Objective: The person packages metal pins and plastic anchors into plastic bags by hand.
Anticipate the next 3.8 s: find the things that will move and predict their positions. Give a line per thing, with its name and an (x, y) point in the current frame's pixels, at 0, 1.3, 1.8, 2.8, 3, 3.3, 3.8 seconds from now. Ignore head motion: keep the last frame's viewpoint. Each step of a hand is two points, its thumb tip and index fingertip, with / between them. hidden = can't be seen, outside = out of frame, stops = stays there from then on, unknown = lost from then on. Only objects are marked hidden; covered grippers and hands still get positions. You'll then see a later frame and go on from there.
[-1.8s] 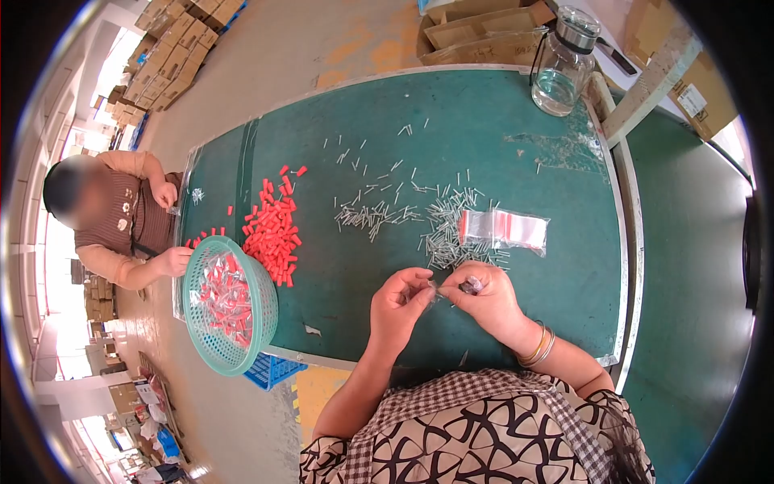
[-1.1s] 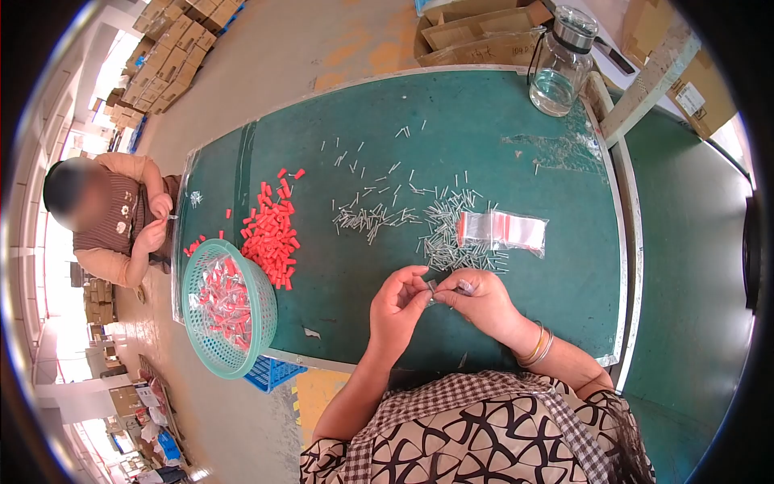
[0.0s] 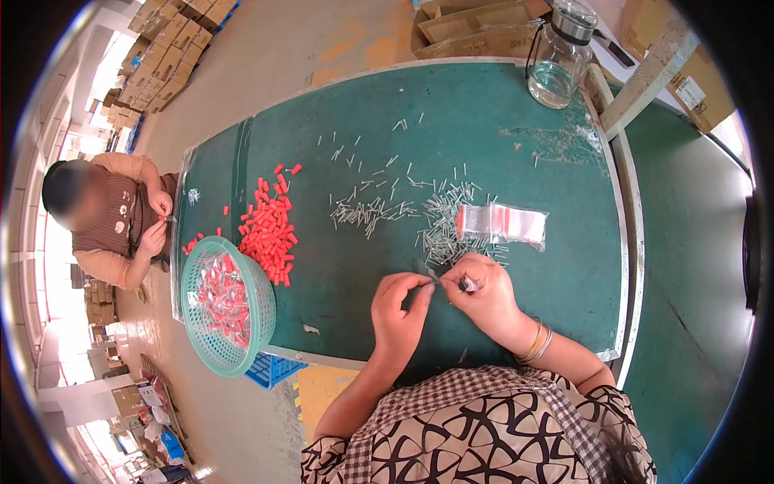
small clear zip bag: (429, 273) (433, 275) (434, 278) (439, 278) (439, 277) (423, 291) (430, 302)
bunch of folded clear zip bags: (467, 284) (460, 295) (457, 298) (455, 301) (452, 302) (451, 308) (449, 309)
left hand: (423, 284)/(420, 274) (429, 285)/(426, 286) (427, 289)/(424, 291) (429, 289)/(431, 285) (426, 285)/(424, 282) (417, 287)/(415, 288) (420, 298)/(417, 300)
right hand: (446, 286)/(448, 282) (441, 290)/(445, 286) (443, 298)/(446, 290) (442, 298)/(447, 293) (442, 298)/(450, 293) (434, 310)/(424, 275) (429, 321)/(421, 287)

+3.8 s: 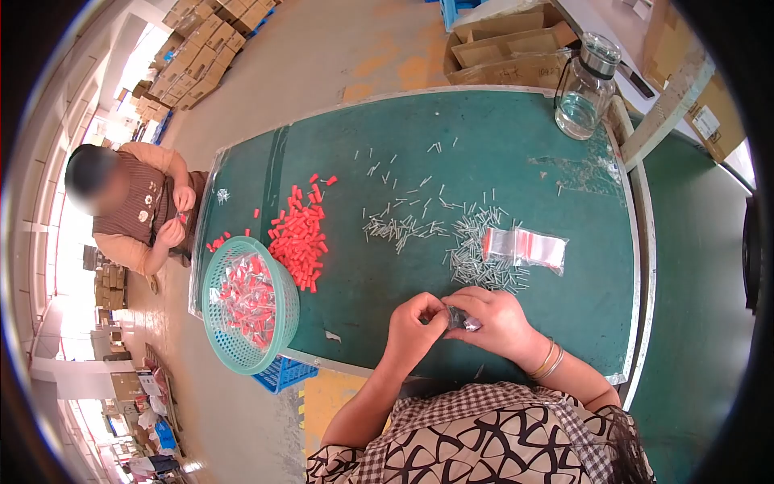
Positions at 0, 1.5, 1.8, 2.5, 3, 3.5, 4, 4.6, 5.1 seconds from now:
small clear zip bag: (455, 317) (463, 312) (459, 312) (460, 312) (459, 306) (469, 307) stops
bunch of folded clear zip bags: (472, 324) (479, 314) (479, 313) (479, 314) (478, 308) (485, 312) (486, 312) stops
small bunch of red plastic anchors: hidden hidden hidden (316, 227) (445, 306) (459, 307) (460, 306) stops
left hand: (444, 313)/(442, 314) (447, 326)/(453, 313) (324, 248)/(315, 242) (327, 240)/(325, 237) (429, 310)/(438, 295) (455, 308)/(456, 299) (445, 317)/(459, 309) (397, 249)/(392, 245) (391, 256)/(390, 257)
right hand: (452, 335)/(448, 302) (455, 326)/(453, 306) (454, 326)/(453, 305) (456, 325)/(454, 305) (453, 322)/(452, 296) (454, 322)/(453, 293) (456, 323)/(452, 292) (457, 319)/(454, 291) (459, 316)/(456, 286)

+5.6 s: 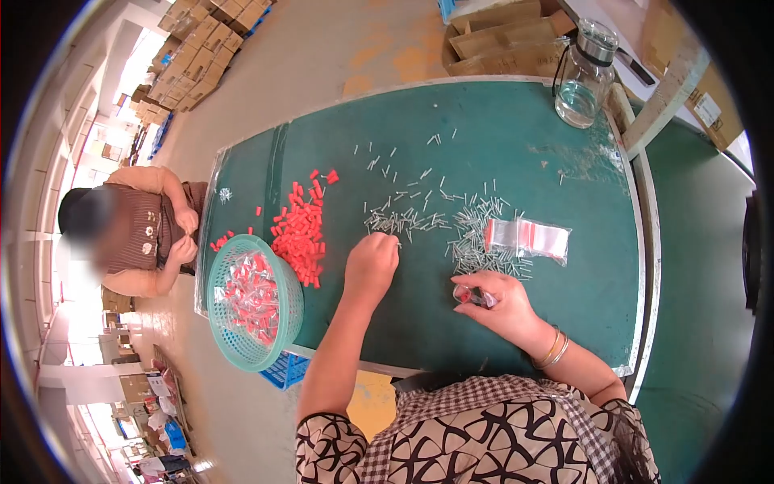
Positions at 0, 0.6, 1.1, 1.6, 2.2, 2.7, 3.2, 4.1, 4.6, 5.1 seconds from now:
small clear zip bag: (468, 294) (470, 290) (471, 292) (468, 291) (454, 295) (456, 299) (249, 302) hidden hidden hidden
small clear zip bag: hidden hidden hidden hidden hidden hidden hidden (491, 304) (456, 310) (457, 301)
bunch of folded clear zip bags: (486, 299) (490, 296) (492, 304) (493, 302) (494, 296) (493, 299) (495, 287) (511, 269) (490, 295) (488, 295)
pinch of metal pins: (398, 244) (431, 268) (467, 290) hidden hidden hidden hidden hidden hidden hidden
left hand: (392, 248)/(392, 243) (428, 272)/(428, 266) (468, 309)/(466, 293) (444, 296)/(447, 289) (451, 299)/(453, 291) (442, 299)/(442, 295) (261, 319)/(263, 312) (476, 304)/(477, 298) (450, 296)/(449, 293) (454, 303)/(450, 299)
right hand: (460, 309)/(456, 282) (462, 305)/(458, 276) (465, 304)/(462, 273) (463, 308)/(464, 270) (468, 298)/(467, 290) (469, 300)/(468, 295) (470, 290)/(462, 290) (492, 264)/(478, 256) (461, 301)/(461, 296) (464, 300)/(462, 300)

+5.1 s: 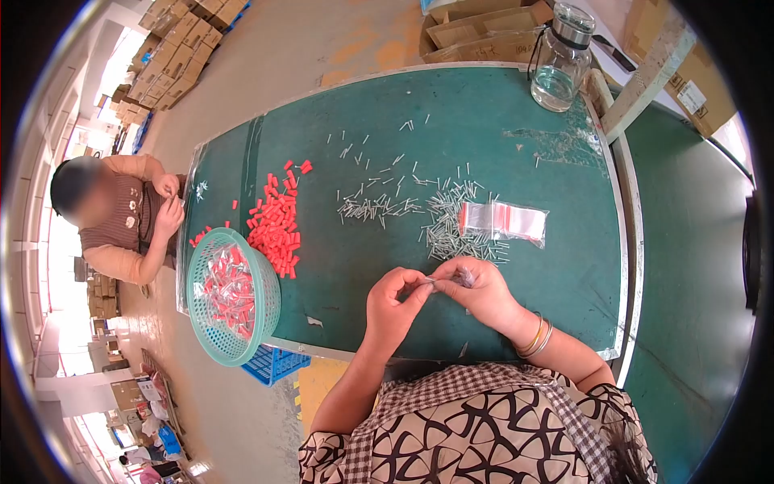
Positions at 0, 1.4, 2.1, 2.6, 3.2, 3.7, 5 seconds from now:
small clear zip bag: (432, 286) (431, 291) (429, 274) stops
bunch of folded clear zip bags: (463, 278) (464, 280) (465, 283) (458, 295) (458, 297) (458, 291) (448, 299)
right hand: (438, 284)/(437, 284) (439, 286)/(435, 285) (445, 287)/(450, 283) (444, 289)/(453, 287) (442, 290)/(452, 290) (447, 288)/(453, 285) (441, 298)/(447, 290)

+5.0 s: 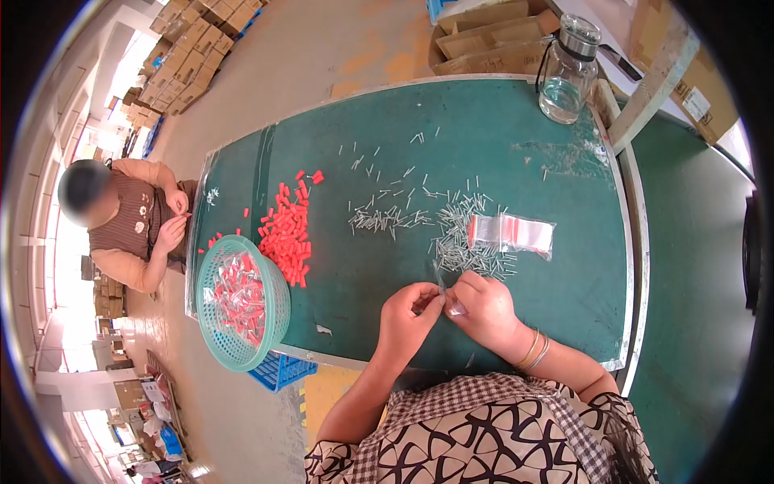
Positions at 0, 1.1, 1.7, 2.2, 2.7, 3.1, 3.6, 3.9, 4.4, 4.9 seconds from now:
small clear zip bag: (440, 283) (442, 308) (449, 305) (450, 304) (445, 303) (447, 301) (448, 304) (446, 308) (448, 300) (451, 292)
bunch of folded clear zip bags: (456, 310) (464, 317) (461, 308) (464, 302) (461, 301) (463, 299) (465, 300) (463, 304) (467, 298) (469, 290)
pinch of metal pins: hidden hidden hidden hidden hidden hidden hidden (349, 222) (354, 221) (441, 283)
left hand: (440, 299)/(438, 291) (430, 305)/(427, 304) (441, 311)/(450, 300) (431, 315)/(436, 307) (430, 319)/(437, 306) (431, 317)/(440, 306) (404, 299)/(408, 290) (347, 226)/(343, 222) (343, 221)/(343, 219) (433, 290)/(432, 283)
right hand: (449, 310)/(456, 302) (441, 325)/(436, 295) (447, 308)/(434, 286) (437, 330)/(431, 297) (435, 326)/(429, 296) (435, 323)/(429, 293) (443, 328)/(435, 302) (439, 331)/(430, 305) (442, 323)/(434, 296) (441, 313)/(437, 284)

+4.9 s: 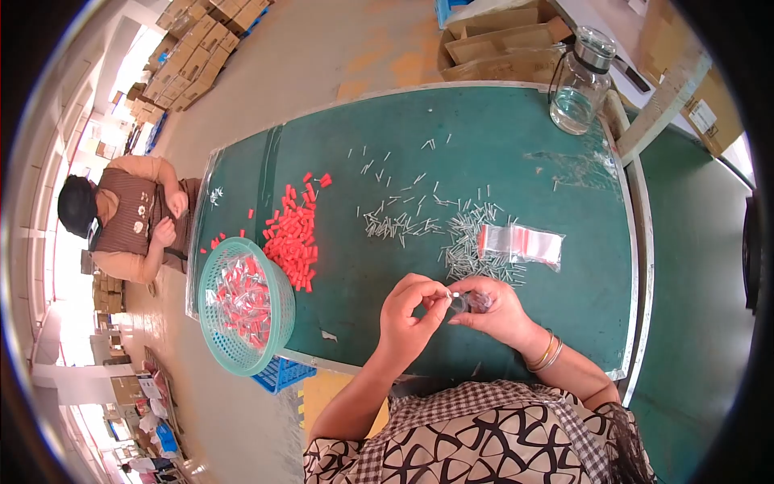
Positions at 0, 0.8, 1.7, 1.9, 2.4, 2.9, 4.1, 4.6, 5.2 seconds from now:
small clear zip bag: (462, 302) (464, 301) (472, 296) (469, 298) (472, 291) (471, 294) (466, 296) (455, 297) (453, 301)
bunch of folded clear zip bags: (480, 301) (484, 300) (488, 294) (488, 294) (490, 288) (489, 292) (482, 301) stops
small bunch of red plastic anchors: (325, 180) (325, 180) (325, 180) (325, 180) (326, 170) (332, 197) (461, 295) hidden hidden
left hand: (445, 300)/(444, 294) (368, 247)/(369, 242) (446, 302)/(456, 293) (400, 255)/(402, 247) (331, 180)/(333, 170) (336, 202)/(333, 198) (457, 307)/(455, 294) (443, 299)/(447, 293) (443, 300)/(444, 295)
right hand: (451, 323)/(448, 294) (456, 323)/(450, 294) (456, 316)/(450, 287) (456, 317)/(449, 288) (460, 311)/(455, 282) (458, 313)/(453, 284) (454, 310)/(455, 283) (456, 305)/(455, 290) (460, 303)/(459, 298)

